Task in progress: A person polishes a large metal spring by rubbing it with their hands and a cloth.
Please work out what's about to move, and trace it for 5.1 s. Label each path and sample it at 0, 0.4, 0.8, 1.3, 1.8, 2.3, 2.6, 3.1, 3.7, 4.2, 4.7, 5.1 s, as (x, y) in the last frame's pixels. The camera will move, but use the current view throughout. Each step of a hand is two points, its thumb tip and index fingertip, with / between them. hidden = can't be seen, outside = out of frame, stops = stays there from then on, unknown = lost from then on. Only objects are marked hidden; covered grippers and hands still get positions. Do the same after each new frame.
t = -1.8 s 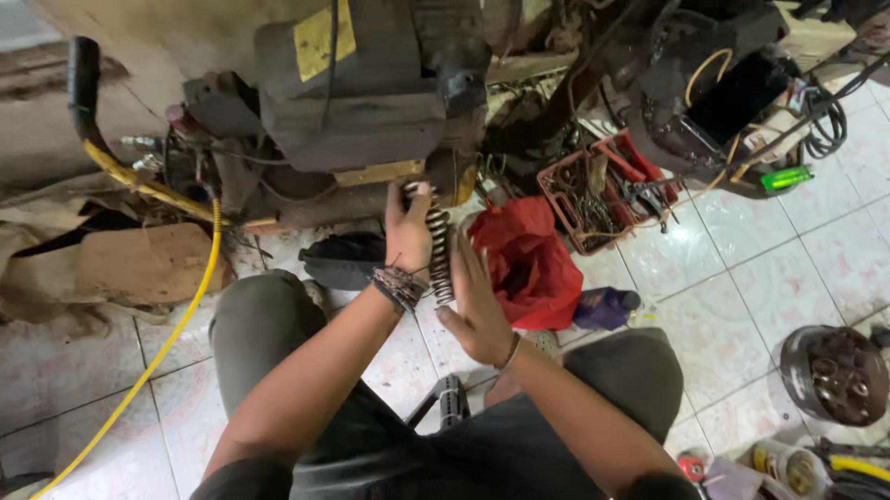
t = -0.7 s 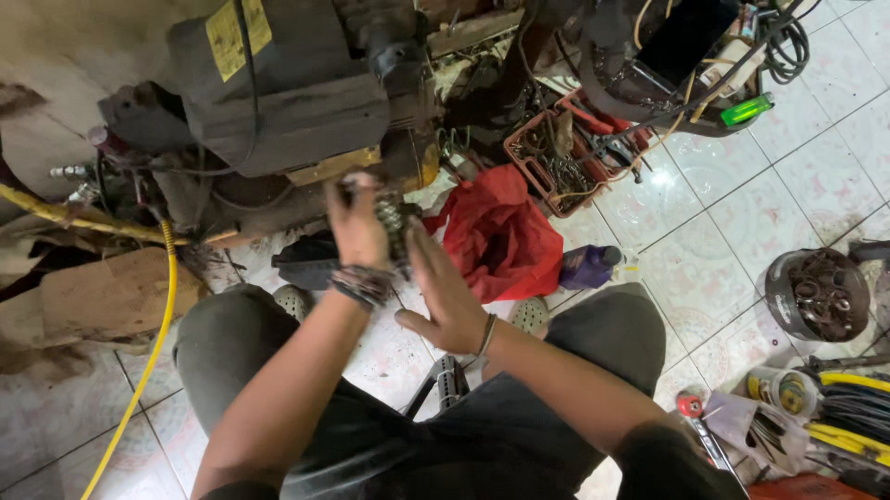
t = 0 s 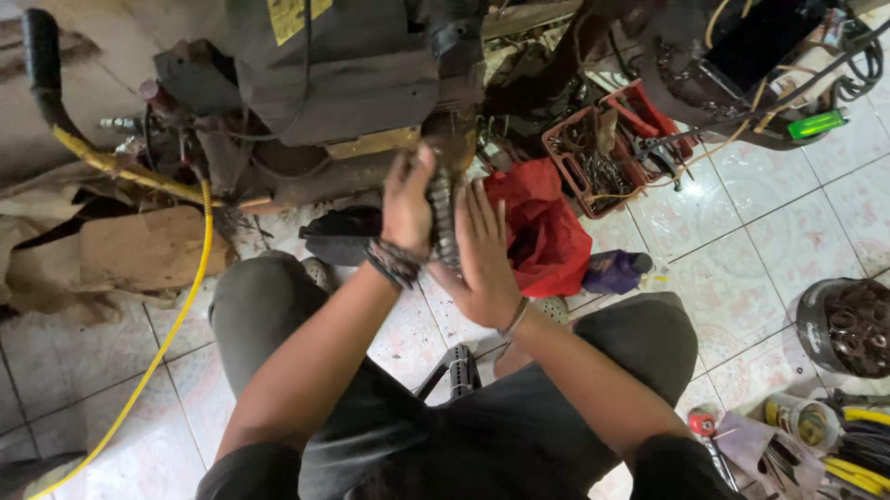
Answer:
large metal coil spring: (442, 219) (453, 235) (442, 233) (443, 214) (435, 219) (437, 226) (439, 222) (445, 259) (417, 288) (419, 288) (426, 282) (432, 290)
small brown cloth: (448, 150) (457, 161) (449, 157) (437, 138) (431, 150) hidden hidden hidden hidden hidden hidden (425, 223)
left hand: (440, 145)/(426, 140) (452, 176)/(457, 152) (437, 169)/(443, 147) (420, 150)/(430, 135) (411, 155)/(435, 139) (416, 160)/(444, 154) (421, 163)/(449, 161) (431, 177)/(443, 183) (396, 240)/(410, 242) (397, 232)/(406, 230) (405, 235)/(418, 223) (413, 226)/(421, 211)
right hand: (426, 259)/(457, 188) (431, 256)/(463, 177) (415, 277)/(447, 189) (439, 256)/(453, 194) (418, 262)/(447, 189) (406, 268)/(443, 181) (412, 269)/(443, 177) (434, 270)/(452, 205) (407, 335)/(425, 274) (409, 331)/(422, 270) (409, 318)/(425, 252) (416, 325)/(429, 253)

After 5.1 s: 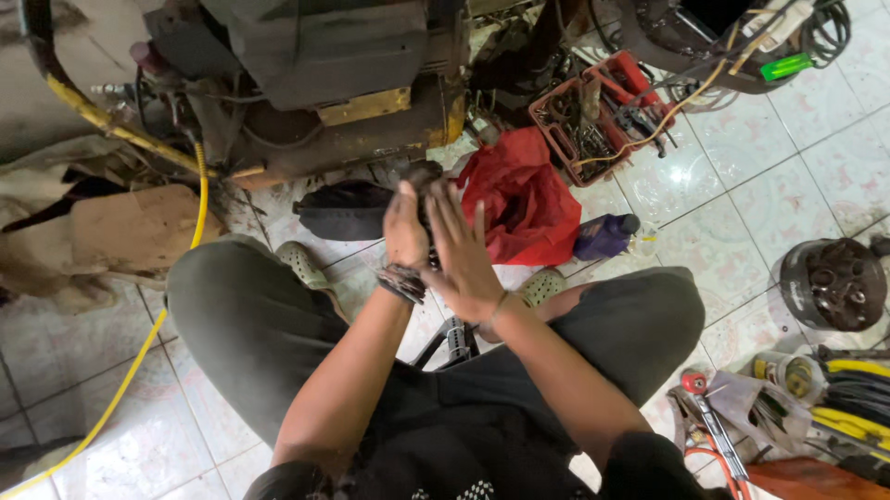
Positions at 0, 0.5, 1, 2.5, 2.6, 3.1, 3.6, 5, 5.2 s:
large metal coil spring: (430, 239) (457, 202) (451, 203) (427, 203) (435, 212) (434, 209) (440, 220) (431, 211) (429, 215)
small brown cloth: (421, 175) (459, 119) hidden (430, 137) (435, 140) (436, 148) hidden (435, 146) (431, 149)
left hand: (410, 174)/(417, 166) (439, 106)/(447, 96) (433, 138)/(443, 125) (404, 131)/(427, 118) (424, 142)/(438, 128) (419, 146)/(432, 135) (431, 153)/(442, 147) (422, 138)/(438, 135) (416, 136)/(423, 129)
right hand: (416, 269)/(426, 202) (448, 252)/(475, 173) (448, 214)/(461, 135) (417, 239)/(437, 176) (419, 223)/(445, 152) (429, 252)/(445, 173) (427, 240)/(444, 163) (416, 256)/(436, 176) (420, 252)/(435, 175)

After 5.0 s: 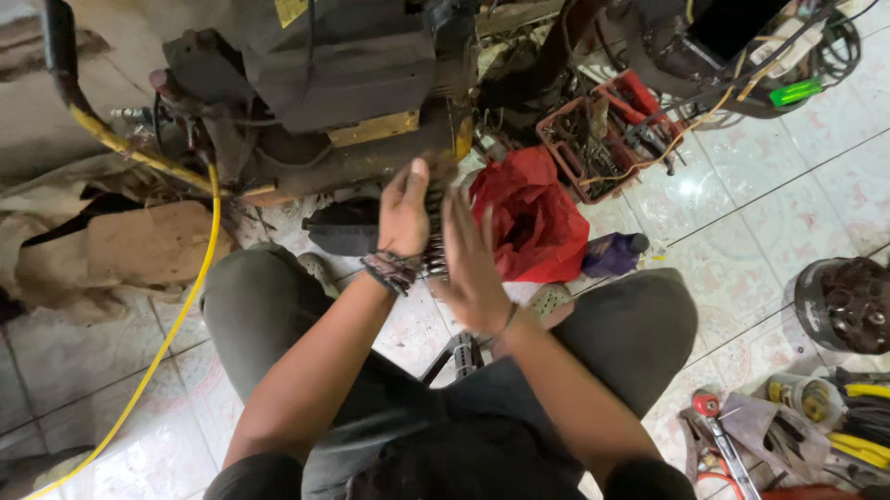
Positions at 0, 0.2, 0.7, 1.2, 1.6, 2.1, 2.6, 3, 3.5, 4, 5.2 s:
large metal coil spring: (435, 232) (434, 236) (429, 222) (430, 243) (430, 236) (435, 232) (417, 214) (437, 238) (462, 247) (423, 228) (445, 238)
small brown cloth: (439, 167) (436, 169) (431, 157) (434, 170) (435, 149) (437, 152) (421, 148) (437, 174) (458, 167) (420, 128) (444, 142)
left hand: (426, 159)/(443, 155) (420, 157)/(427, 149) (415, 148)/(423, 140) (437, 164)/(443, 146) (417, 153)/(423, 136) (428, 157)/(432, 137) (397, 146)/(396, 129) (437, 155)/(438, 144) (458, 169)/(458, 157) (412, 149)/(410, 139) (437, 145)/(433, 128)
right hand: (421, 279)/(440, 198) (424, 274)/(440, 197) (436, 264)/(444, 210) (439, 280)/(445, 202) (437, 294)/(442, 208) (421, 279)/(436, 194) (421, 313)/(431, 229) (436, 293)/(447, 215) (449, 247)/(462, 171) (421, 263)/(423, 187) (433, 251)/(440, 161)

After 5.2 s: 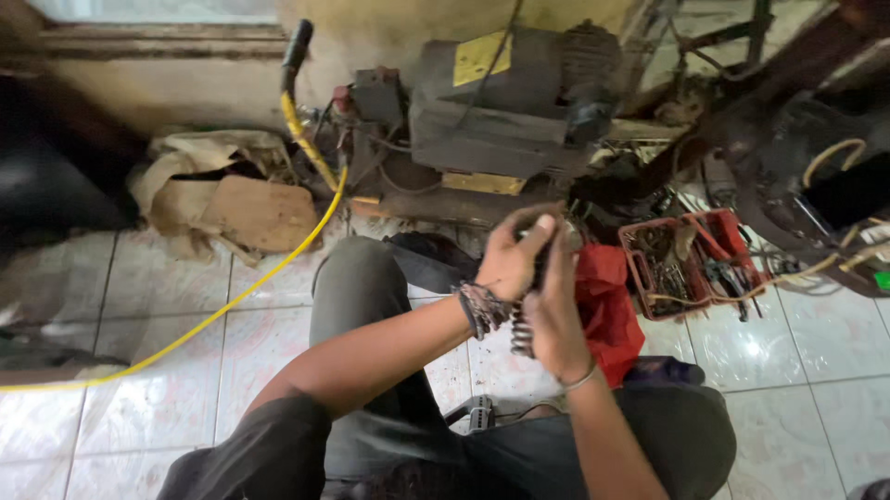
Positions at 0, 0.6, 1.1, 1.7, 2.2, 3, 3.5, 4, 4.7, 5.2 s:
large metal coil spring: (528, 294) (557, 280) (554, 291) (541, 266) (553, 290) (548, 282) (553, 258) (554, 280) (462, 249) (439, 246)
small brown cloth: (553, 215) (583, 220) (570, 218) (558, 207) (571, 218) (567, 214) (567, 205) (581, 210) hidden hidden
left hand: (548, 216)/(547, 201) (581, 216)/(579, 211) (571, 218)/(569, 208) (568, 216)/(563, 204) (573, 221)/(572, 213) (574, 211)/(568, 204) (554, 190)/(554, 182) (576, 216)/(579, 204) (464, 191)/(461, 175) (444, 187)/(442, 174)
right hand: (522, 300)/(552, 228) (546, 295)/(582, 244) (551, 280)/(580, 225) (532, 304)/(564, 241) (547, 284)/(581, 226) (525, 301)/(569, 240) (542, 297)/(573, 251) (538, 289)/(583, 236) (446, 273)/(468, 203) (428, 291)/(446, 218)

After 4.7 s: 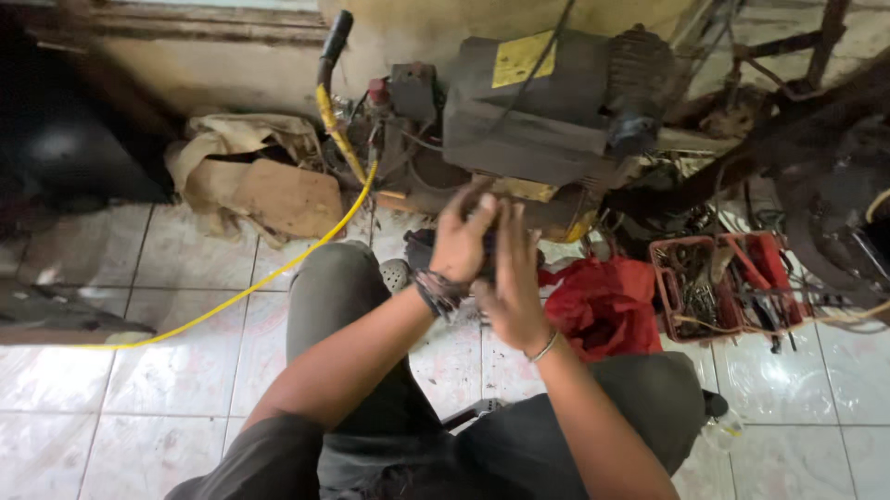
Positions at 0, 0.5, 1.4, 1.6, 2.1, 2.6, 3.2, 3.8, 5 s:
large metal coil spring: (488, 257) (465, 252) (588, 321) (588, 298) (598, 326) (585, 298) (570, 309) (575, 323) (571, 305)
small brown cloth: hidden hidden (622, 252) (612, 237) (641, 253) (619, 249) (603, 243) (608, 247) (596, 240)
left hand: (495, 198)/(493, 180) (475, 193)/(474, 178) (620, 252)/(619, 237) (617, 235)/(613, 222) (644, 265)/(643, 253) (614, 238)/(614, 228) (609, 243)/(610, 242) (608, 247)/(607, 238) (597, 240)/(597, 227)
right hand: (470, 281)/(499, 212) (451, 298)/(474, 225) (567, 335)/(625, 277) (553, 363)/(611, 298) (594, 323)/(634, 266) (561, 329)/(612, 287) (564, 319)/(605, 267) (569, 316)/(611, 264) (543, 328)/(594, 269)

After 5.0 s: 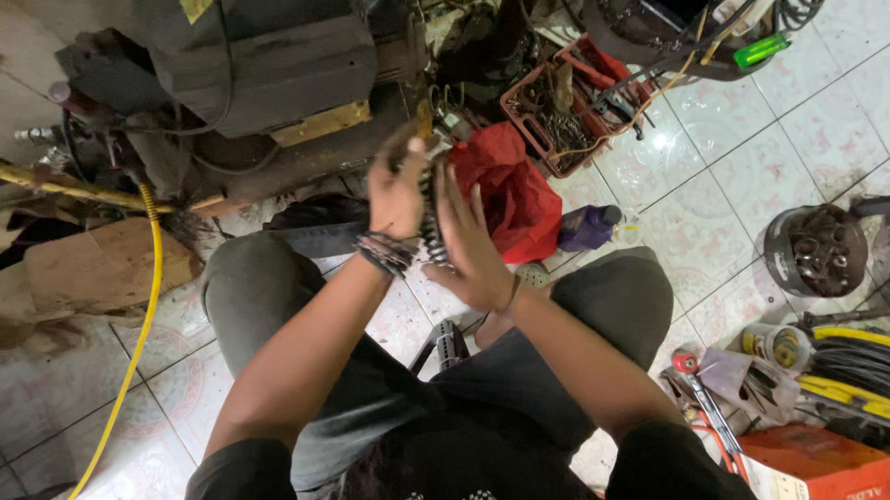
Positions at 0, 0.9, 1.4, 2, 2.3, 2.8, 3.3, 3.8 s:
large metal coil spring: (431, 222) (412, 209) (424, 223) (424, 197) (417, 209) (442, 232) (422, 191) (438, 221)
small brown cloth: (421, 142) (399, 129) (418, 144) (418, 131) (419, 127) (441, 139) (419, 122) (442, 131)
left hand: (420, 142)/(417, 126) (431, 137)/(428, 121) (410, 135)/(404, 124) (411, 127)/(407, 114) (422, 126)/(428, 109) (439, 147)/(442, 127) (402, 125)/(402, 109) (435, 146)/(435, 124)
right hand: (414, 264)/(430, 176) (415, 286)/(425, 197) (411, 277)/(424, 188) (432, 245)/(443, 184) (418, 264)/(434, 193) (425, 233)/(445, 155) (438, 245)/(449, 187) (418, 235)/(444, 159)

